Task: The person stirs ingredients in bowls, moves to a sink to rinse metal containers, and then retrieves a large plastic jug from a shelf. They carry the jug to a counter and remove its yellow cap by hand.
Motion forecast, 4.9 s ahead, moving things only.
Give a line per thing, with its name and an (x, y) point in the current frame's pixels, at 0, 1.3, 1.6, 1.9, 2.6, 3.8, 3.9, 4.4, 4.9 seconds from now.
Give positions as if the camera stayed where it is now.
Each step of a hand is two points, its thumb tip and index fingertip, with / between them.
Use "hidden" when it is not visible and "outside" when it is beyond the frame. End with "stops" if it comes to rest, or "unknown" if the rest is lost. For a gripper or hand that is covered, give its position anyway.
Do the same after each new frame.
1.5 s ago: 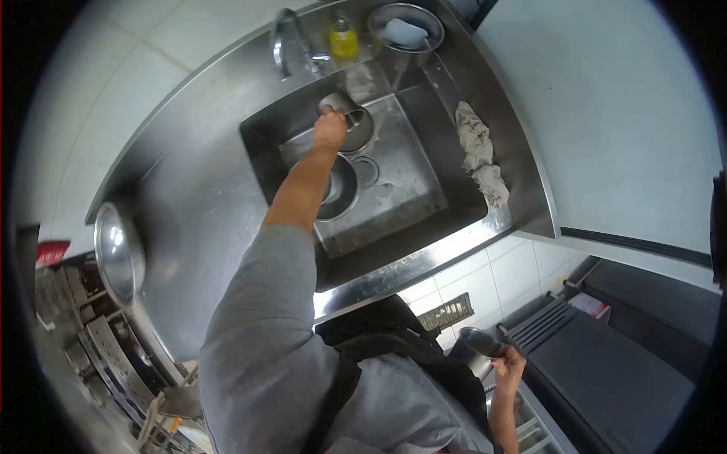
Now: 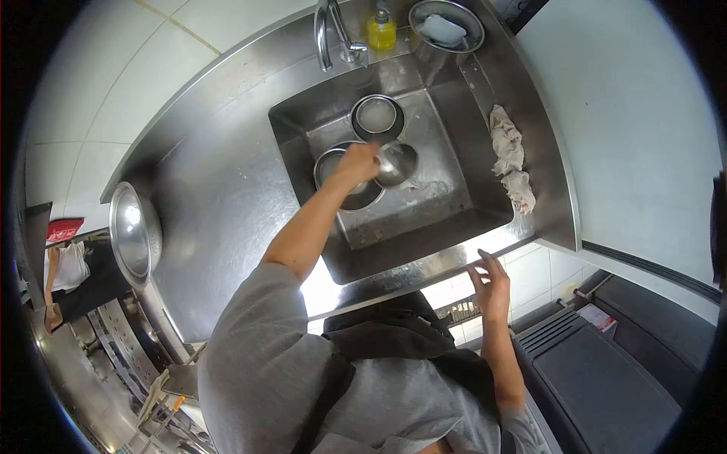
small steel cup: (394, 163) (344, 167) (356, 169) (374, 118) (397, 147) hidden hidden hidden hidden
left hand: (374, 159)/(373, 151) (360, 173)/(350, 169) (341, 164)/(334, 168) (356, 126)/(355, 123) (400, 177)/(397, 170) (465, 363)/(473, 355) (480, 361)/(487, 355) (440, 420)/(442, 417) (422, 421)/(424, 418)
right hand: (470, 265)/(480, 249) (485, 317)/(492, 310) (477, 324)/(484, 317) (462, 340)/(468, 334) (449, 385)/(455, 381) (365, 429)/(361, 428) (375, 442)/(372, 441) (328, 414)/(323, 411) outside

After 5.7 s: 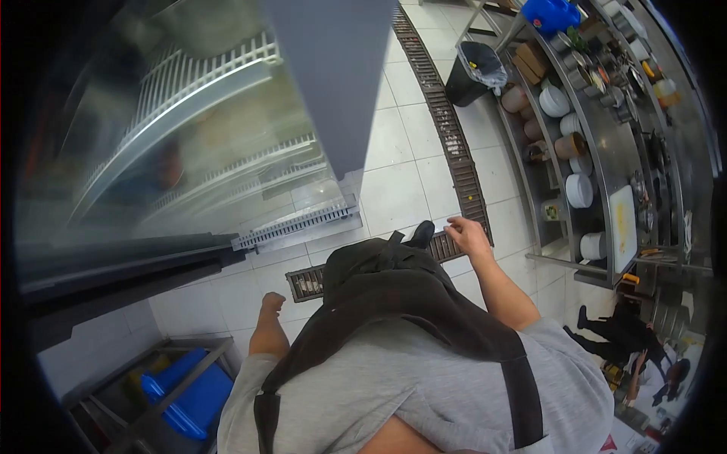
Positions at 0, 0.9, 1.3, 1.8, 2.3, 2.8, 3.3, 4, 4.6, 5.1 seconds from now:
left hand: (287, 294)/(284, 299) (328, 259)/(325, 257) (415, 224)/(409, 218) (426, 236)/(416, 237) (428, 236)/(421, 235) (424, 234)/(418, 233) stops
right hand: (447, 224)/(451, 217) (487, 290)/(490, 288) (530, 264)/(532, 263) (517, 239)/(517, 239) (484, 243)/(482, 234) (476, 238)/(473, 231) (475, 234)/(473, 228) stops

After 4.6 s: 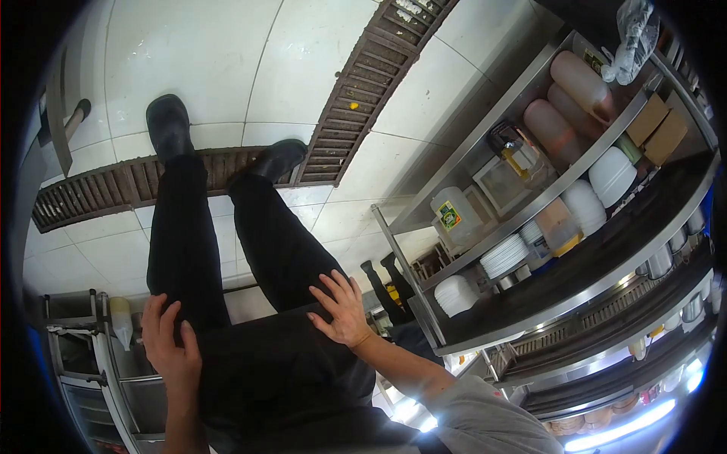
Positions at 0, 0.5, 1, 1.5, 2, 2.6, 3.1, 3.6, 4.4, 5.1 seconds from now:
left hand: (179, 325)/(173, 306) (178, 327)/(172, 304) (184, 323)/(179, 306) (208, 310)/(194, 294) (270, 420)/(259, 403) (243, 450)/(219, 431) (277, 432)/(247, 392) (615, 322)/(618, 257) (590, 102)/(586, 81) (592, 98)/(606, 88)
right hand: (313, 313)/(314, 285) (313, 310)/(314, 282) (309, 318)/(310, 296) (298, 356)/(299, 335) (350, 397)/(352, 380) (387, 415)/(394, 398) (476, 333)/(475, 317) (631, 425)/(642, 423) (589, 291)/(598, 290) (571, 293)/(578, 297)

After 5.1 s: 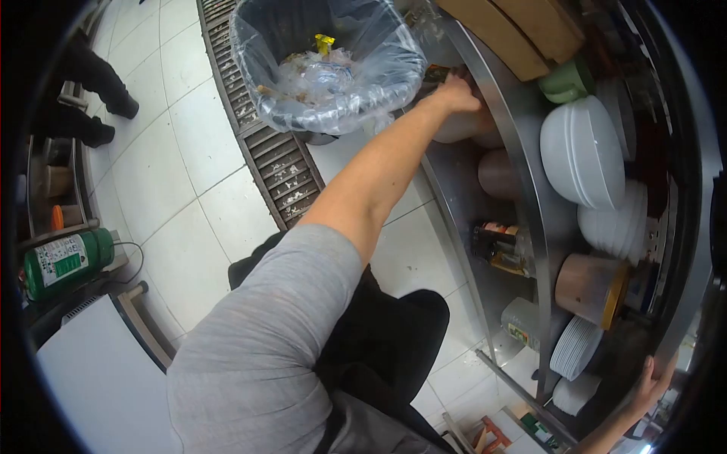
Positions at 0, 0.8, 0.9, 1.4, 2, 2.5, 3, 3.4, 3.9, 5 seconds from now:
plastic jug of red sauce: (462, 121) (478, 175) stops
large clear plastic jug with yellow handle: hidden hidden hidden (446, 66) (462, 102) (451, 107) (468, 120) (458, 124) (459, 134) (458, 114)
left hand: (481, 103)/(473, 64) (439, 31)/(419, 15) (442, 24)/(422, 11) (435, 35)/(423, 20) (463, 49)/(457, 50) (462, 97)/(448, 79) (482, 80)/(482, 82) (472, 96)/(461, 83) (476, 109)/(467, 90) (509, 109)/(507, 78)
right hand: (654, 357)/(675, 343) (655, 360)/(673, 352) (655, 366)/(673, 361) (659, 366)/(671, 356) (660, 357)/(677, 351) (657, 357)/(672, 351) (656, 357)/(671, 352) (658, 357)/(673, 358) (659, 352)/(662, 367) (661, 356)/(668, 362)

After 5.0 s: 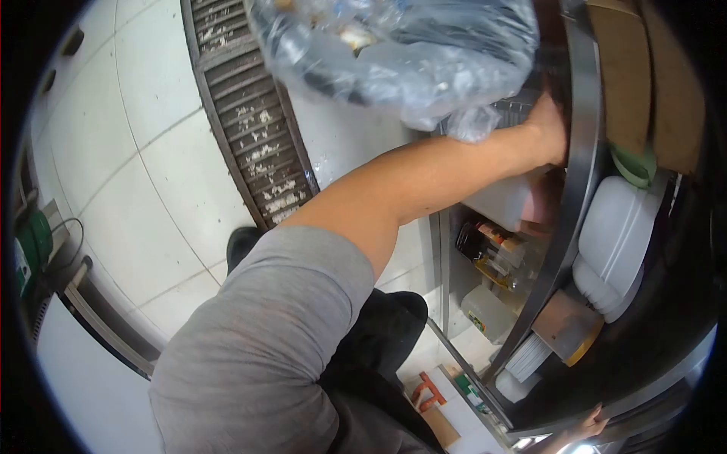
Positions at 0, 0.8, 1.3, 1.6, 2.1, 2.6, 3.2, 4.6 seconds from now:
large clear plastic jug with yellow handle: (511, 119) (507, 88) (509, 108) (519, 164) (528, 452) hidden hidden hidden
yellow jug cap: hidden (515, 2) (497, 22) (554, 123) (565, 421) hidden hidden hidden
left hand: (573, 148)/(585, 114) (546, 26)/(529, 4) (528, 55)/(495, 9) (554, 151)/(557, 112) (546, 432)/(598, 394) unknown
right hand: (601, 402)/(604, 405) (595, 398)/(607, 399) (598, 394)/(610, 395) (597, 390)/(611, 390) (589, 403)/(618, 393) (575, 451)/(592, 429) outside/(611, 407) unknown

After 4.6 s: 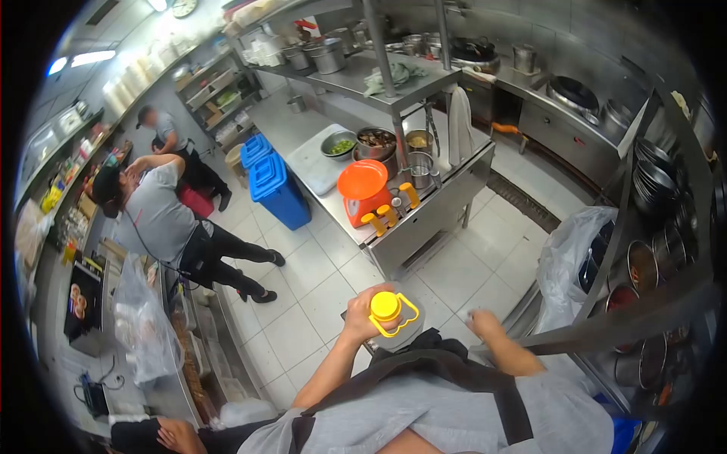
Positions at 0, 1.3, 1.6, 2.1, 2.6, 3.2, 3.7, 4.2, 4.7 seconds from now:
large clear plastic jug with yellow handle: (392, 323) (498, 117) (481, 103) (464, 93) stops
yellow jug cap: (385, 305) (489, 99) (473, 88) (455, 83) (452, 88) (458, 80) (457, 76) (460, 73) (462, 70)
left hand: (400, 316)/(390, 292) (496, 108)/(489, 98) (480, 95)/(470, 89) (462, 88)/(447, 84) (472, 141)/(472, 153) (477, 77)/(469, 80) (458, 80)/(450, 79) (449, 80)/(447, 82) (461, 71)/(451, 71)
right hand: (466, 319)/(470, 312) (556, 61)/(555, 54) (538, 39)/(533, 38) (474, 91)/(465, 83) (475, 100)/(460, 90) (470, 90)/(451, 78) (460, 98)/(444, 86) stops

